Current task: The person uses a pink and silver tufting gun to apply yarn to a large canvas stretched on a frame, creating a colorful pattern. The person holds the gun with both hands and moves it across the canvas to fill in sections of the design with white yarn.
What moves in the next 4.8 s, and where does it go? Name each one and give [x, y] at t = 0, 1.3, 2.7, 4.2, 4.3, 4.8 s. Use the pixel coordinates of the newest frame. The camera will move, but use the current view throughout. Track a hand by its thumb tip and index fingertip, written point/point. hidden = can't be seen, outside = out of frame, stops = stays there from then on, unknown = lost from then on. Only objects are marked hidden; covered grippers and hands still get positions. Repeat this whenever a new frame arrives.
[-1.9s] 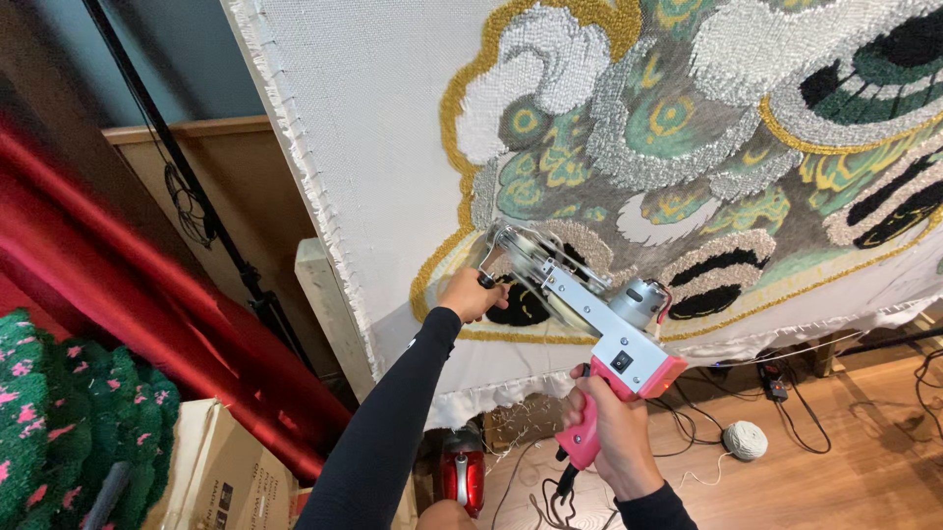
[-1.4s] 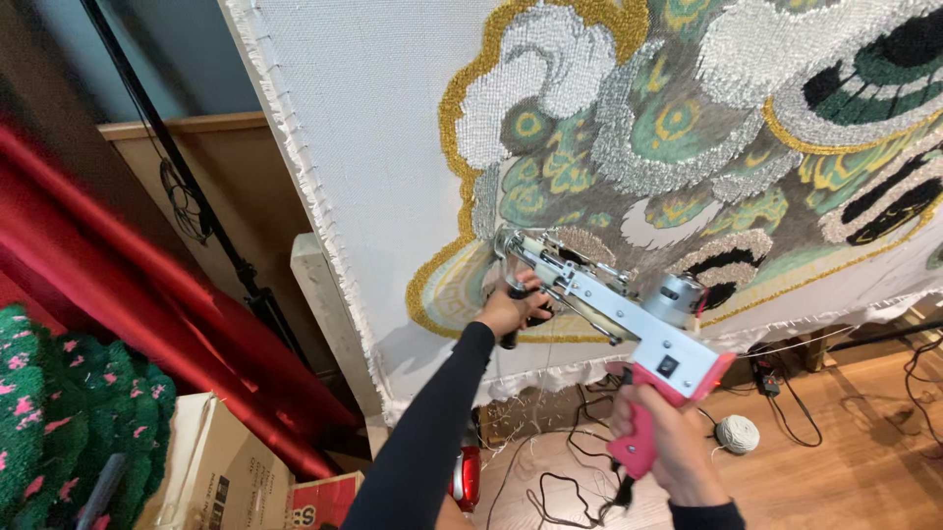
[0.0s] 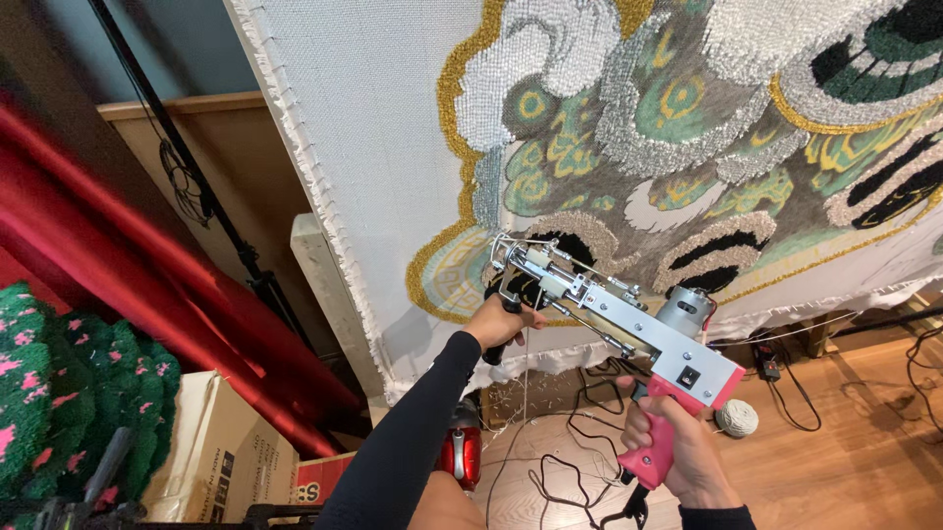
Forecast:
pink and silver tufting gun: [651, 339] [578, 321] [601, 311] [710, 327] [714, 327] [682, 340]
white yarn strand: [788, 333] [788, 333] [788, 333] [574, 371] [581, 372] [573, 397]
left hand: [536, 316]/[541, 321] [478, 283]/[463, 288] [484, 273]/[478, 280] [590, 293]/[593, 295] [595, 294]/[596, 294] [558, 320]/[560, 325]
right hand: [646, 402]/[623, 386] [546, 368]/[534, 356] [572, 363]/[562, 353] [711, 400]/[683, 373] [712, 402]/[685, 374] [682, 414]/[656, 389]

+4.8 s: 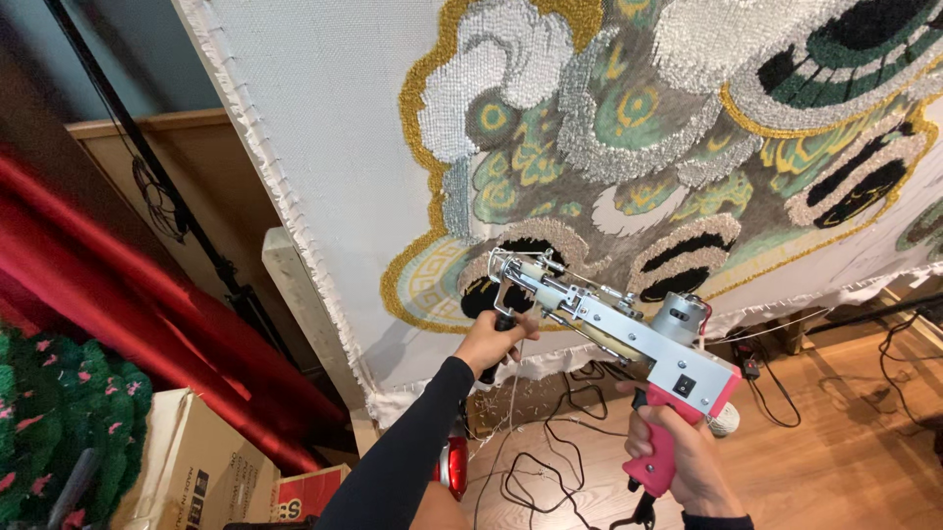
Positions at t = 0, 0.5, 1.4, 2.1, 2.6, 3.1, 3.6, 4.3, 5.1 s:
pink and silver tufting gun: [645, 342] [636, 339] [598, 313] [569, 315] [572, 316] [577, 310] [583, 308] [662, 315] [633, 329]
white yarn strand: [514, 395] [508, 386] [490, 354] [516, 334] [516, 334] [516, 334] [516, 334] [523, 367] [513, 379]
left hand: [529, 326]/[532, 331] [516, 332]/[518, 337] [497, 307]/[496, 311] [487, 285]/[476, 297] [478, 283]/[463, 293] [481, 278]/[467, 291] [491, 270]/[470, 283] [557, 293]/[562, 300] [529, 317]/[533, 322]
right hand: [645, 413]/[623, 390] [635, 404]/[610, 385] [591, 370]/[574, 355] [557, 364]/[550, 351] [558, 365]/[553, 362] [562, 362]/[556, 356] [573, 356]/[568, 350] [668, 381]/[656, 368] [635, 392]/[614, 374]

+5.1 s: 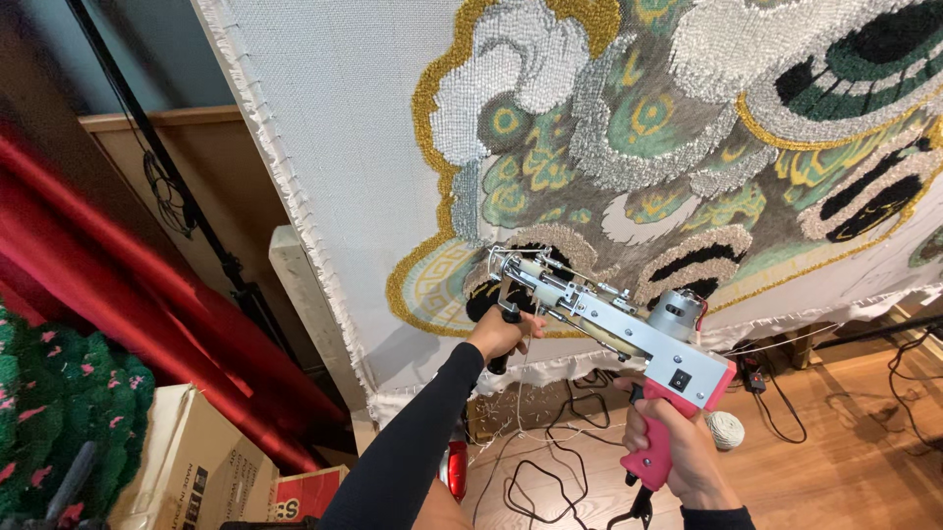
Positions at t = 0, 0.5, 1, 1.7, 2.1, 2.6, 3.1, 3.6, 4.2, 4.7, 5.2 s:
pink and silver tufting gun: [641, 339] [615, 323] [584, 321] [590, 313] [592, 311] [598, 310] [678, 335] [703, 333] [755, 269] [611, 245] [567, 320]
white yarn strand: [520, 390] [517, 372] [495, 356] [517, 351] [529, 360] [553, 355] [610, 374] [623, 375] [653, 348] [740, 413] outside
left hand: [535, 323]/[539, 327] [524, 303]/[527, 308] [506, 296]/[506, 303] [504, 281]/[510, 286] [508, 277]/[513, 282] [517, 276]/[518, 280] [570, 302]/[565, 301] [585, 304]/[584, 304] [600, 284]/[609, 278] [481, 280]/[477, 272] [471, 342]/[465, 345]
right hand: [642, 404]/[620, 384] [608, 383]/[594, 370] [567, 376]/[559, 368] [572, 367]/[564, 361] [576, 366]/[569, 361] [587, 366]/[581, 358] [679, 405]/[655, 382] [711, 409]/[684, 383] [699, 345]/[668, 302] [829, 447]/[835, 448] [786, 193]/[769, 183]

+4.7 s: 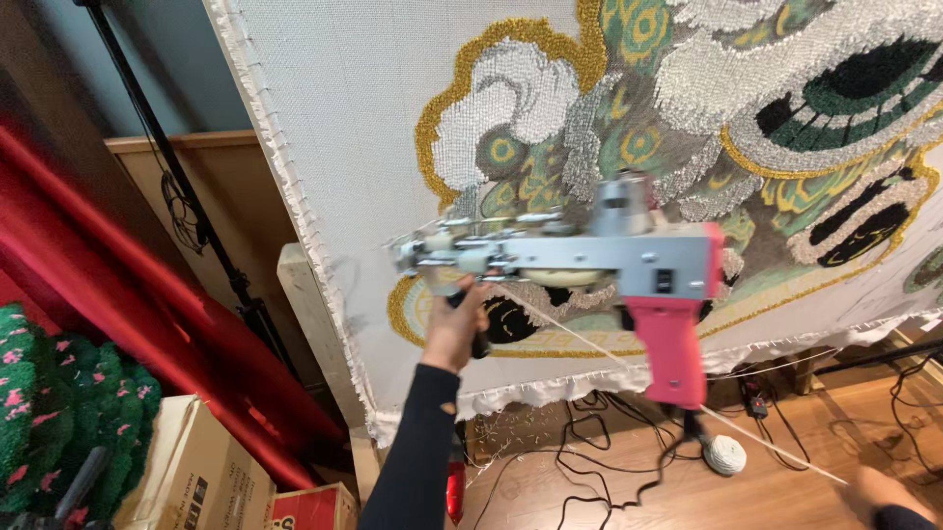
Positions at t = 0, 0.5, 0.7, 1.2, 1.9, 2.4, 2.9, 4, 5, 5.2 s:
pink and silver tufting gun: [601, 258] [561, 328] [565, 330] [533, 339] [586, 307] [625, 326] [650, 345] [615, 333] [577, 329] [571, 330]
white yarn strand: [729, 424] [889, 114] [774, 267] [661, 263] [738, 343] stops
left hand: [480, 288]/[477, 281] [469, 348]/[464, 350] [463, 347]/[457, 347] [434, 357]/[429, 358] [496, 346]/[501, 347] [524, 356]/[520, 365] [541, 337]/[524, 348] [514, 314]/[497, 324] [472, 294]/[461, 290] [473, 294]/[462, 290]
right hand: [817, 459]/[824, 461] [757, 210]/[742, 201] [755, 156]/[737, 141] [676, 214]/[673, 204] [632, 322]/[626, 341] [663, 352]/[648, 358] [660, 384]/[656, 392] [616, 367]/[615, 374] [552, 375]/[550, 372] [551, 374]/[551, 375]

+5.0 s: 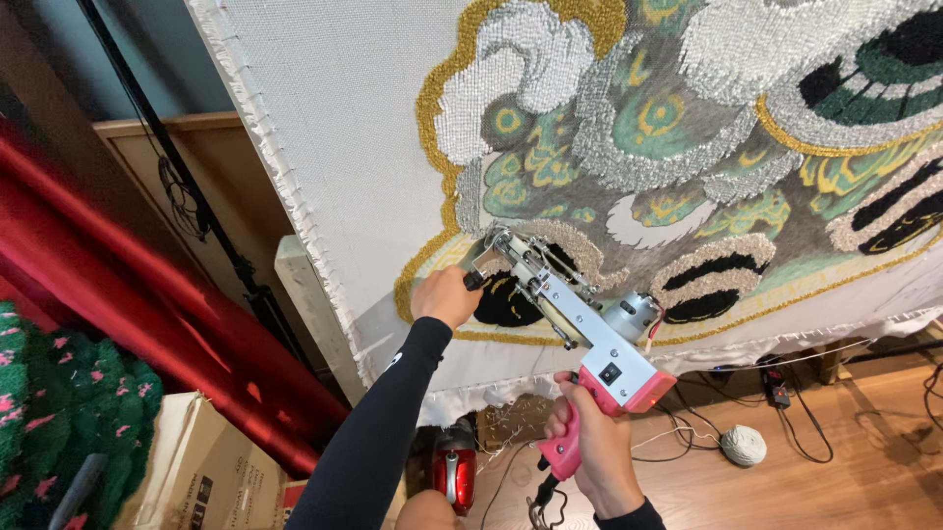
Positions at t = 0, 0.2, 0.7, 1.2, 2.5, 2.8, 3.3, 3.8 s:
pink and silver tufting gun: [592, 333] [586, 334] [587, 334] [602, 333] [666, 364] [659, 357] [633, 337] [605, 328]
white yarn strand: [781, 356] [781, 356] [781, 356] [781, 356] [530, 409] [528, 403] [518, 387] [507, 369]
left hand: [478, 291]/[466, 286] [479, 292]/[467, 287] [481, 289]/[468, 280] [498, 286]/[483, 287] [548, 337]/[551, 346] [545, 336]/[545, 344] [527, 323]/[529, 329] [520, 302]/[518, 307]
right hand: [565, 386]/[562, 382] [563, 384]/[563, 385] [565, 384]/[565, 383] [581, 388]/[579, 379] [660, 435]/[638, 417] [653, 428]/[633, 411] [625, 403]/[609, 392] [588, 384]/[584, 383]

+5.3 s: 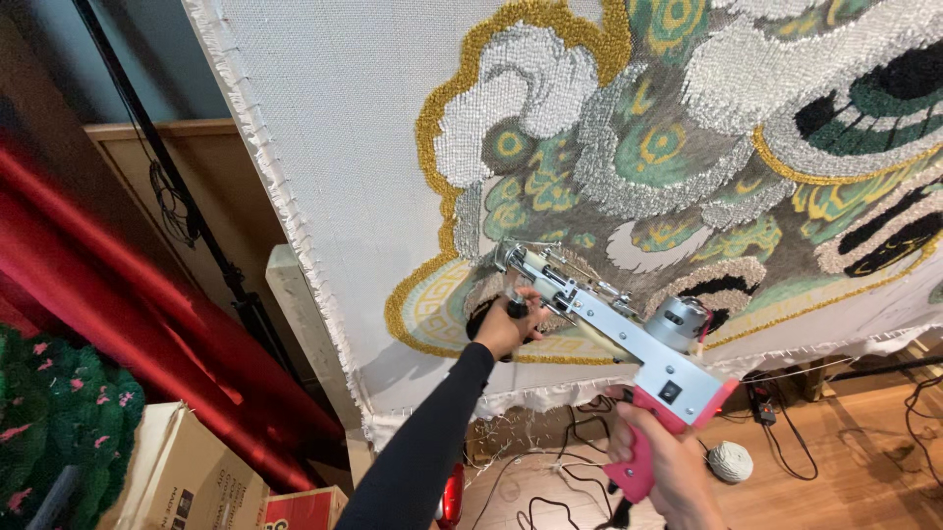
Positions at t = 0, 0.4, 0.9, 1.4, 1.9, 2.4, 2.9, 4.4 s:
pink and silver tufting gun: [641, 346] [696, 370] [665, 379] [652, 365] [617, 349] [614, 345] [625, 342] [656, 364]
white yarn strand: [539, 390] [549, 394] [537, 411] [532, 406] [525, 392] [542, 394] [565, 399] [531, 408]
left hand: [546, 310]/[540, 297] [570, 322]/[571, 322] [552, 345]/[549, 350] [540, 341]/[540, 348] [534, 315]/[526, 320] [527, 304]/[524, 309] [532, 305]/[530, 300] [546, 340]/[546, 347]
right hand: [626, 409]/[618, 402] [684, 442]/[663, 420] [660, 452]/[638, 431] [647, 434]/[627, 418] [603, 412]/[595, 398] [595, 404]/[591, 403] [611, 405]/[600, 394] [651, 435]/[630, 418]

